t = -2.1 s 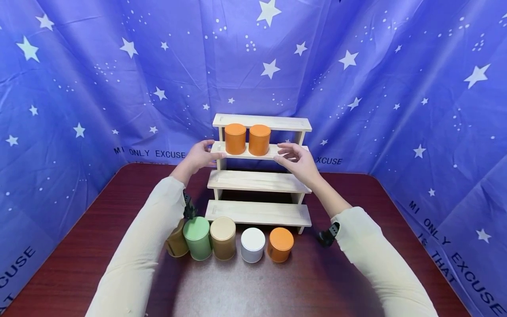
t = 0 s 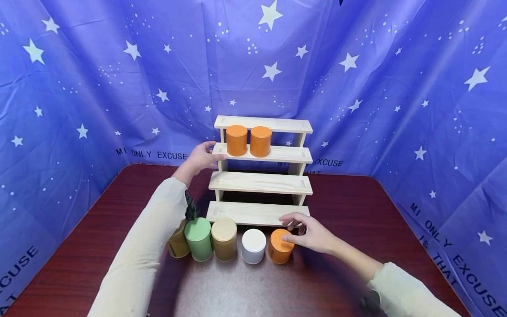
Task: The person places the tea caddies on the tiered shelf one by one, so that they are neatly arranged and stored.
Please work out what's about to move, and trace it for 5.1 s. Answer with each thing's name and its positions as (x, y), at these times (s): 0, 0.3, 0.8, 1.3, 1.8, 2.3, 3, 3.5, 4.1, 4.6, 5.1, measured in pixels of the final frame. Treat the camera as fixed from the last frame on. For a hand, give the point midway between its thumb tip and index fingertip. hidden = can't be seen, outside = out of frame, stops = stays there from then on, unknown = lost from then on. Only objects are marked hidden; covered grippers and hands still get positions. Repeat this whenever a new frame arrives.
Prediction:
orange tea caddy: (281, 246) (281, 246) (281, 246) (281, 246) (281, 246) (283, 246) (285, 239) (287, 235) (289, 226) (293, 217) (295, 208)
right hand: (285, 231) (286, 236) (287, 243) (285, 247) (285, 247) (286, 247) (288, 240) (290, 235) (294, 227) (297, 219) (299, 210)

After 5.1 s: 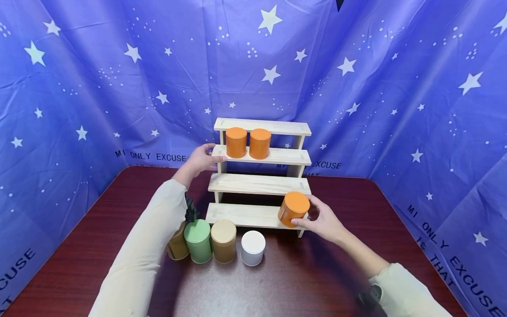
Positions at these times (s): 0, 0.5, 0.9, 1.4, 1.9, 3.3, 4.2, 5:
orange tea caddy: (294, 210) (297, 201) (299, 188) (303, 169) (303, 159) (297, 147) (290, 144) (285, 145)
right hand: (298, 211) (302, 202) (305, 188) (308, 169) (307, 158) (302, 145) (293, 142) (289, 143)

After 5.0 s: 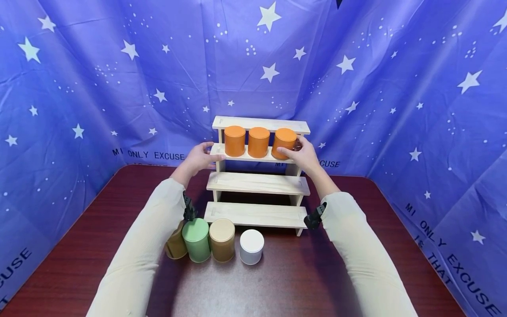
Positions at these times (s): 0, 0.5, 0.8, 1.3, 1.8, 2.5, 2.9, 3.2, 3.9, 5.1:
right hand: (288, 142) (287, 141) (288, 140) (301, 145) (304, 153) (304, 154) (308, 158) (309, 168) (299, 196) (270, 238)

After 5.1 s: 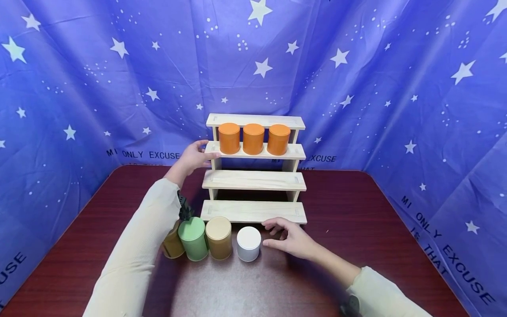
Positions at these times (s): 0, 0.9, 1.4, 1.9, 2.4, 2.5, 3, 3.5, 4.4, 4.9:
white tea caddy: (249, 243) (249, 243) (249, 243) (249, 243) (253, 241) (254, 241) (259, 236) (264, 230) (277, 213) (280, 205)
right hand: (266, 235) (254, 241) (253, 244) (253, 244) (257, 242) (258, 241) (264, 236) (269, 229) (282, 212) (285, 206)

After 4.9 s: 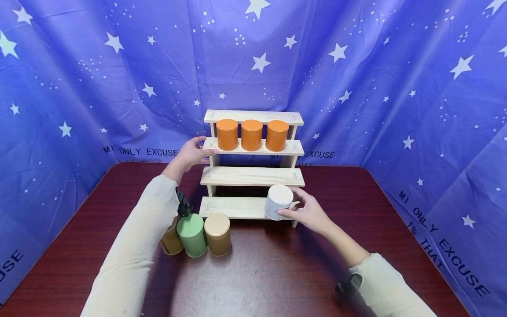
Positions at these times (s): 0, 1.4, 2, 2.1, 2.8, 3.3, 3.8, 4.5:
white tea caddy: (279, 202) (287, 185) (287, 175) (287, 174) (286, 166) stops
right hand: (284, 202) (292, 183) (294, 173) (294, 172) (291, 165) (290, 164) stops

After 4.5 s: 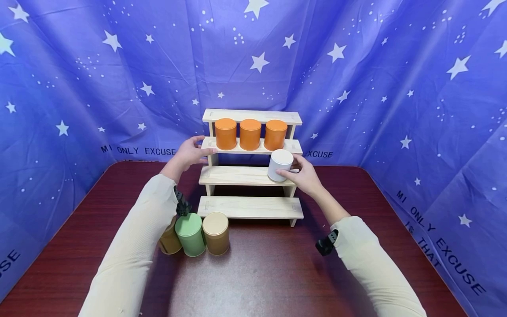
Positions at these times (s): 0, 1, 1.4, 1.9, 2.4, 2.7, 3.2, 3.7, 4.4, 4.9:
left hand: (212, 143) (212, 143) (213, 143) (212, 143) (213, 143) (213, 143) (212, 143) (209, 142) (199, 146) (192, 159)
right hand: (285, 164) (284, 164) (283, 165) (283, 165) (283, 165) (284, 165) (290, 166) (295, 172) stops

